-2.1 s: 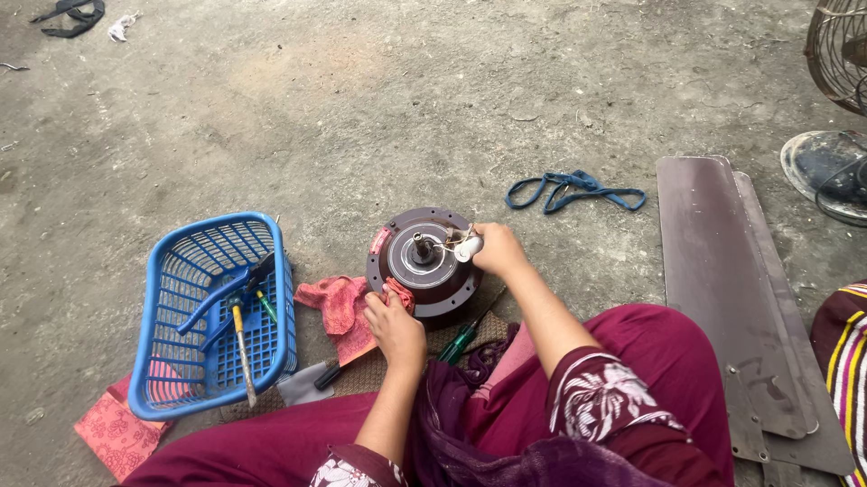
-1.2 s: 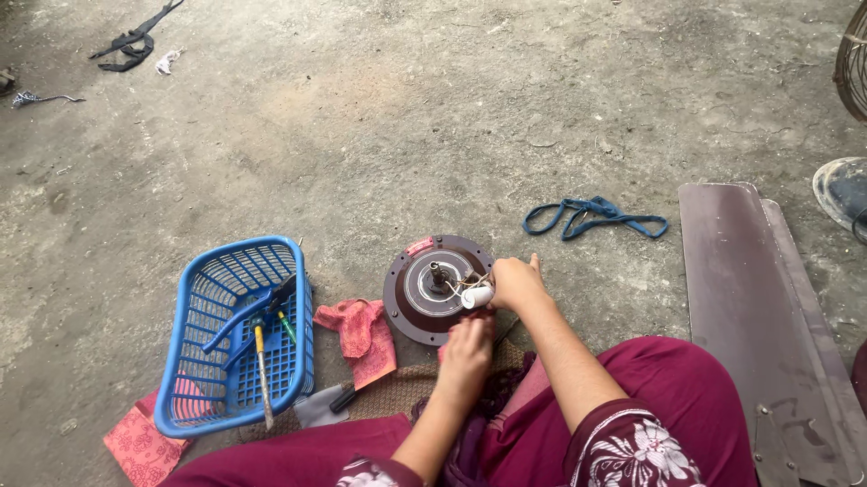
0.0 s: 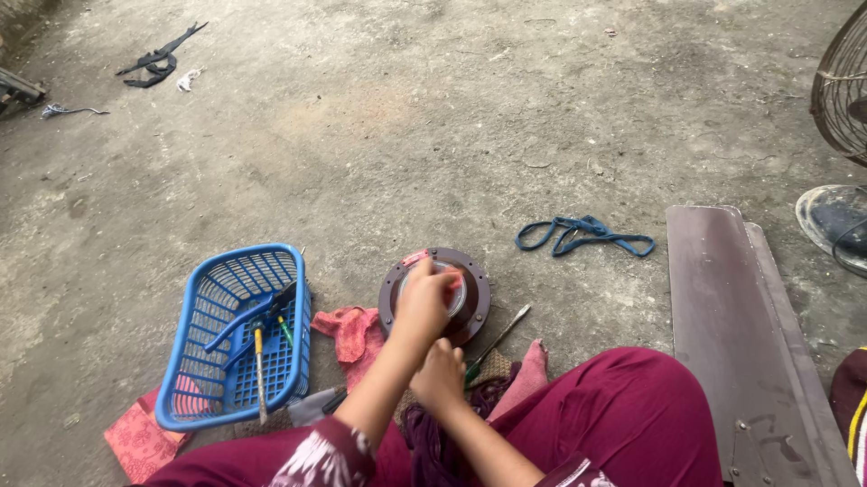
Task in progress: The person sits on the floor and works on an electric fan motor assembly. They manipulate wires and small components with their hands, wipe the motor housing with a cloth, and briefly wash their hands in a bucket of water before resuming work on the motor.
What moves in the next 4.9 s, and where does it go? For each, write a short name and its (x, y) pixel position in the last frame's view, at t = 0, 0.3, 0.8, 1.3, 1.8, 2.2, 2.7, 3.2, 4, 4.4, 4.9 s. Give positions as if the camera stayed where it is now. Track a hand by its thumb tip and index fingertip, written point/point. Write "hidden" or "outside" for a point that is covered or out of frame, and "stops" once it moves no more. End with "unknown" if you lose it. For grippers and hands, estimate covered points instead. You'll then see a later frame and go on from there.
small crumpled red rag: (450, 281) (445, 311) (412, 366) (474, 280) (481, 293) (450, 275) (417, 256) (436, 244) (434, 254) (378, 250) (379, 309)
left hand: (446, 292)/(454, 280) (483, 317)/(479, 313) (449, 359)/(445, 353) (500, 292)/(492, 282) (499, 324)/(494, 308) (474, 253)/(462, 251) (425, 242)/(413, 248) (440, 252)/(436, 249) (437, 254)/(434, 253) (382, 244)/(382, 242) (383, 303)/(379, 313)
right hand: (408, 362)/(424, 347) (418, 410)/(426, 396) (532, 260)/(544, 257) (517, 266)/(527, 271) (512, 265)/(524, 271) (511, 278)/(514, 281) (477, 282)/(479, 278) (471, 292)/(477, 275) (470, 296)/(477, 280) (468, 293)/(477, 272) (438, 304)/(447, 262)

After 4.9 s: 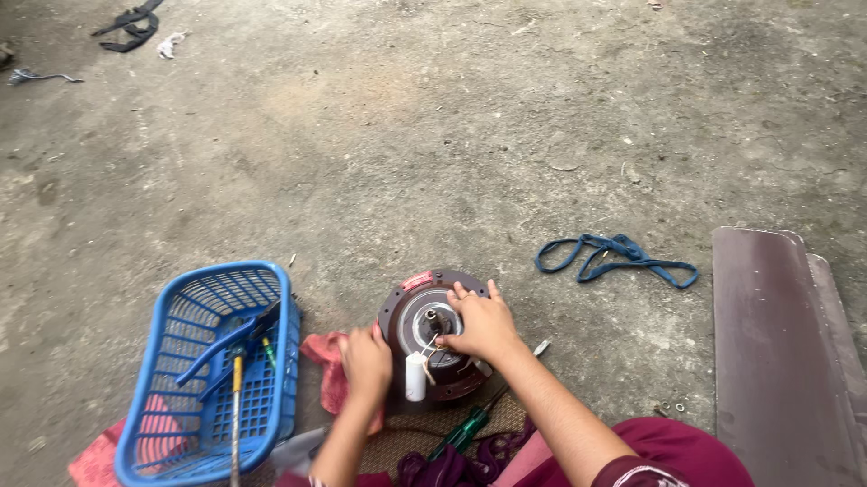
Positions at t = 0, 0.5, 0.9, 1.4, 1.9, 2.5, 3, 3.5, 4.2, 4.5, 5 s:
round maroon fan motor: (438, 331) (432, 335) (430, 338) (415, 328) (418, 330) (426, 333) (423, 342) (424, 333) stops
small crumpled red rag: (374, 333) (374, 323) (411, 394) (400, 373) (385, 367) (479, 398) (457, 376) (517, 335) (488, 354) (421, 413) (412, 405)
left hand: (378, 327)/(374, 336) (373, 323)/(381, 330) (394, 369)/(401, 368) (399, 371)/(392, 366) (386, 357)/(387, 350) (472, 390)/(471, 380) (439, 379)/(449, 371) (442, 304)/(426, 262) (429, 285)/(445, 237) (437, 281)/(446, 240) (439, 281)/(447, 242)
right hand: (441, 344)/(453, 290) (435, 339)/(458, 297) (435, 338)/(462, 296) (421, 310)/(418, 292) (425, 312)/(422, 294) (430, 312)/(427, 294) (477, 345)/(453, 370) (514, 340)/(525, 326) (489, 358)/(488, 350) (416, 412)/(421, 403) (400, 407)/(403, 401)

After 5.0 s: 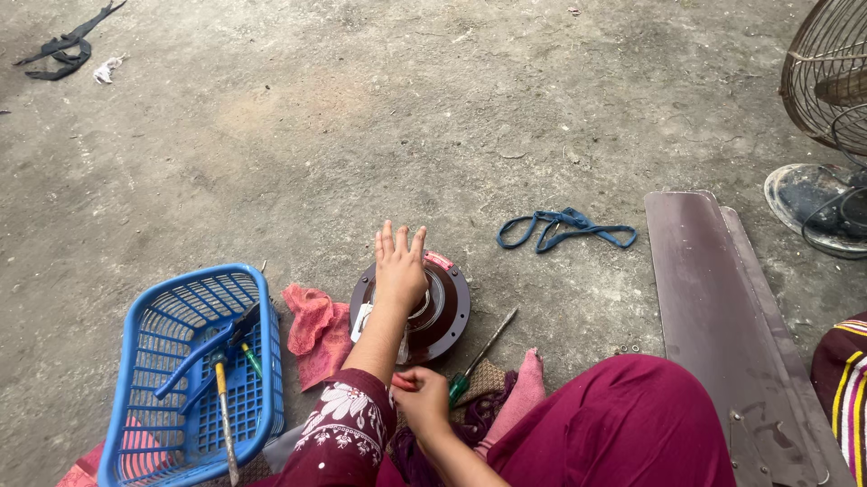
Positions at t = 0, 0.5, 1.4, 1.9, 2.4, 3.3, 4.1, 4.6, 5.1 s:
small crumpled red rag: (402, 383) (413, 359) (453, 281) (432, 293) (439, 299) (454, 313) hidden hidden (366, 344)
left hand: (415, 262)/(420, 225) (419, 263)/(419, 227) (432, 245)/(418, 222) (432, 244)/(418, 222) (427, 238)/(411, 214) (365, 328)/(363, 315) (353, 369)/(354, 369) (354, 368)/(359, 363) (372, 350)/(375, 323)
right hand: (391, 386)/(393, 380) (413, 364)/(413, 362) (454, 285)/(451, 278) (433, 291)/(434, 296) (426, 277)/(425, 277) (459, 324)/(460, 303) (416, 361)/(415, 355) (431, 349)/(446, 333) (435, 337)/(426, 336)

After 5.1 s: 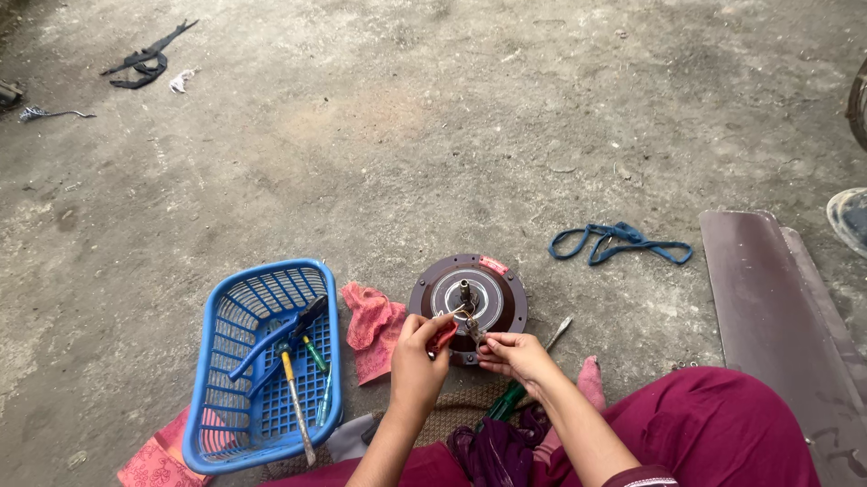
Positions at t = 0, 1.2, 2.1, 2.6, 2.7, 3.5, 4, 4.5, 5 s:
small crumpled red rag: (442, 337) (487, 311) (476, 322) (483, 321) (482, 326) (484, 344) (458, 329) (478, 324) (467, 335)
left hand: (446, 342)/(450, 317) (488, 326)/(489, 314) (479, 332)/(483, 317) (490, 332)/(497, 316) (483, 336)/(486, 319) (488, 338)/(494, 317) (460, 348)/(462, 326) (480, 341)/(488, 318) (467, 334)/(471, 321)
right hand: (492, 339)/(481, 338) (494, 328)/(483, 321) (494, 327)/(486, 320) (498, 328)/(489, 321) (498, 327)/(489, 321) (499, 326)/(490, 321) (507, 323)/(498, 318) (503, 327)/(493, 325) (497, 328)/(490, 322)

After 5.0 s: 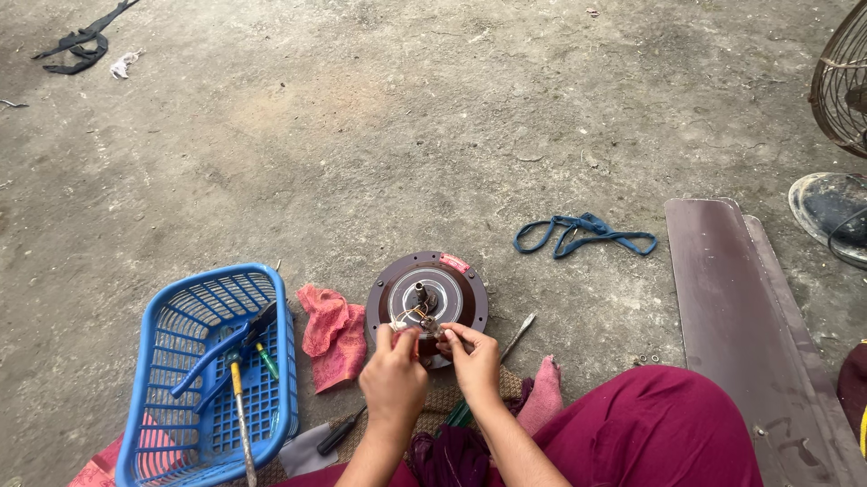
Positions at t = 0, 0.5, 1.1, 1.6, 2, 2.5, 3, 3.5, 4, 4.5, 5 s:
small crumpled red rag: (410, 344) (404, 345) (420, 350) (433, 367) (415, 351) (414, 344) (421, 346) (412, 338) (423, 359) (410, 353) (426, 367)
left hand: (411, 343)/(416, 329) (409, 340)/(413, 326) (420, 356)/(433, 327) (433, 370)/(428, 366) (425, 357)/(423, 339) (415, 343)/(420, 329) (424, 347)/(429, 333) (413, 349)/(418, 327) (422, 362)/(425, 344) (411, 363)/(416, 340) (424, 369)/(425, 348)
right hand: (448, 331)/(442, 325) (442, 335)/(436, 326) (443, 334)/(436, 325) (439, 335)/(434, 326) stops

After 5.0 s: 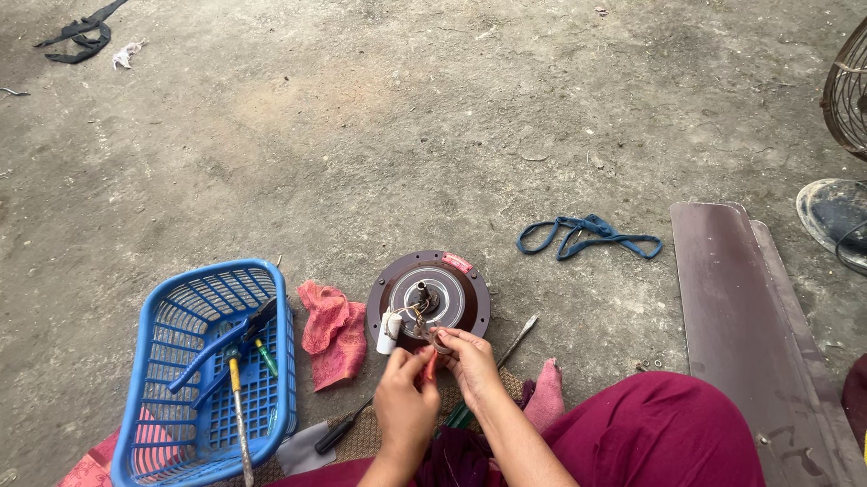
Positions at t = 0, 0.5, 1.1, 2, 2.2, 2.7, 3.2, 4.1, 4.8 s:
small crumpled red rag: (429, 367) (433, 378) (422, 395) (326, 372) (268, 381) (181, 424) (183, 435) (188, 458) (188, 458)
pink patterned cloth: (333, 333) (333, 333) (333, 333) (333, 333) (333, 333) (333, 333) (298, 316) (330, 405) (310, 431)
left hand: (428, 368)/(429, 347) (431, 383)/(432, 372) (422, 389)/(424, 382) (334, 366)/(318, 345) (285, 391)/(266, 361) (206, 424)/(135, 421) (173, 407)/(149, 387) (274, 441)/(265, 366) outside
right hand: (444, 333)/(434, 330) (451, 327)/(444, 324) (451, 332)/(454, 324) (343, 367)/(339, 352) (289, 379)/(286, 358) (290, 384)/(289, 369) (302, 382)/(302, 347) (330, 477)/(347, 374) (295, 428)/(295, 360)

